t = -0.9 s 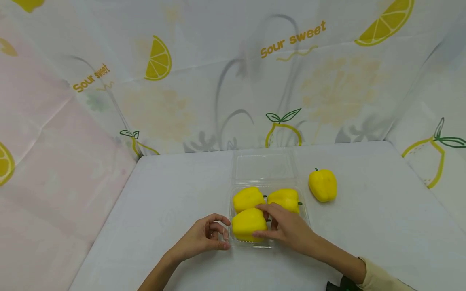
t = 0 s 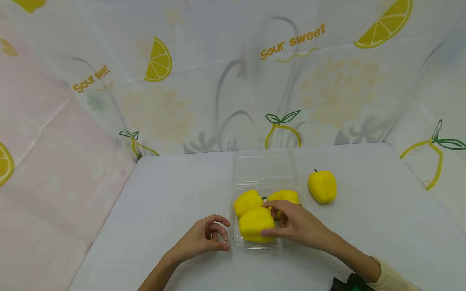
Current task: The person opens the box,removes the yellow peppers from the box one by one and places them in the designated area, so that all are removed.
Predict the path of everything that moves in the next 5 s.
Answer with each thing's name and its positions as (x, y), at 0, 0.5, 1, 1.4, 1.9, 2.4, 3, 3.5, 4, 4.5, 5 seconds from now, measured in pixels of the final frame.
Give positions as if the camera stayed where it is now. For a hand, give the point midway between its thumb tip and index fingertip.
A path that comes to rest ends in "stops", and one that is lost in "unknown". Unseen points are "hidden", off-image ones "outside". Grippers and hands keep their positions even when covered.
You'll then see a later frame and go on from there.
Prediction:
yellow bell pepper: (257, 225) (267, 219) (282, 212) (293, 207) (312, 198) (322, 189) (340, 179) (351, 175) (357, 175) (355, 180) (354, 184)
right hand: (258, 221) (269, 217) (286, 210) (297, 206) (317, 196) (328, 188) (346, 177) (358, 174) (362, 174) (358, 179) (356, 182)

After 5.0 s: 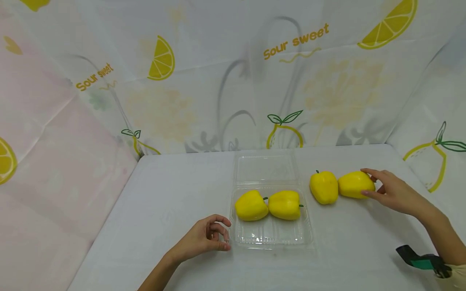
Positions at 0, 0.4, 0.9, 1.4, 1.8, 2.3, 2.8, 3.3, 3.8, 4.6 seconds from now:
right hand: (358, 183) (356, 180) (351, 179) (350, 179) (351, 179) (353, 176) (347, 176) (334, 181) (321, 186) (303, 197)

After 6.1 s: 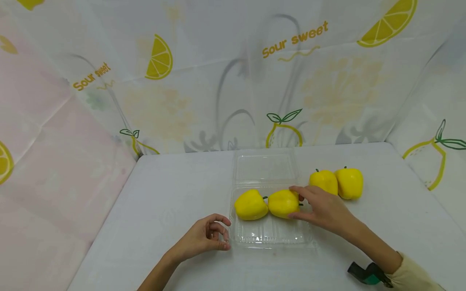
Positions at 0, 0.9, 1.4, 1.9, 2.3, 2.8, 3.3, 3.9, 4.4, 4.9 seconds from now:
yellow bell pepper: (284, 205) (284, 205) (285, 204) (286, 202) (292, 198) (303, 198) (315, 197) (326, 201) (333, 208) (337, 218)
right hand: (286, 204) (284, 206) (285, 206) (288, 203) (293, 201) (305, 201) (319, 202) (331, 204) (338, 210) (339, 218)

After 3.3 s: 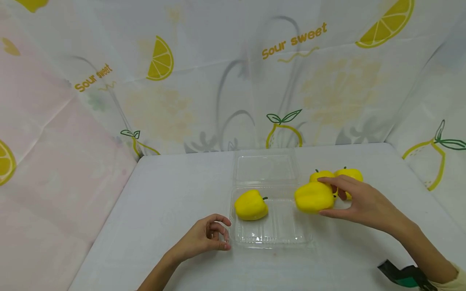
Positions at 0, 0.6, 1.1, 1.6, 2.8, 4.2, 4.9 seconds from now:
yellow bell pepper: (315, 197) (326, 201) (333, 207) (336, 218) (337, 221) stops
right hand: (318, 201) (331, 204) (337, 210) (339, 218) (332, 216) (331, 212) (307, 204)

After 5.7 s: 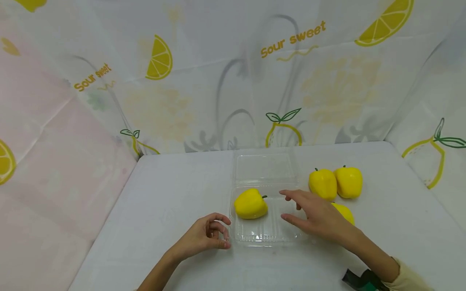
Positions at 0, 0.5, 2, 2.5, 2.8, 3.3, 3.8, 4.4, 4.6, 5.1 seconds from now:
yellow bell pepper: (250, 205) (250, 205) (250, 205) (251, 203) (250, 203) (251, 203) (255, 202) (263, 201) (270, 200) (281, 197)
right hand: (277, 207) (268, 206) (251, 206) (249, 205) (248, 205) (249, 205) (254, 204) (265, 203) (271, 202) (284, 201)

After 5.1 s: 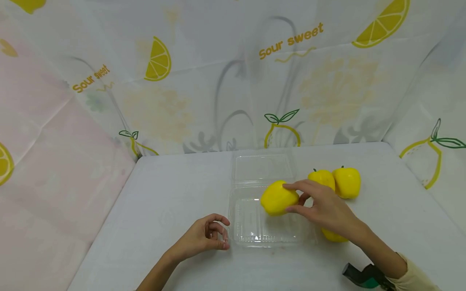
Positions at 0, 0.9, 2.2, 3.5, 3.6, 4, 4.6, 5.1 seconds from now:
yellow bell pepper: (280, 198) (303, 192) (338, 191) (370, 205) (372, 206) (373, 214) (372, 220) (372, 220)
right hand: (282, 201) (309, 195) (347, 195) (378, 200) (379, 201) (378, 208) (375, 215) (374, 214)

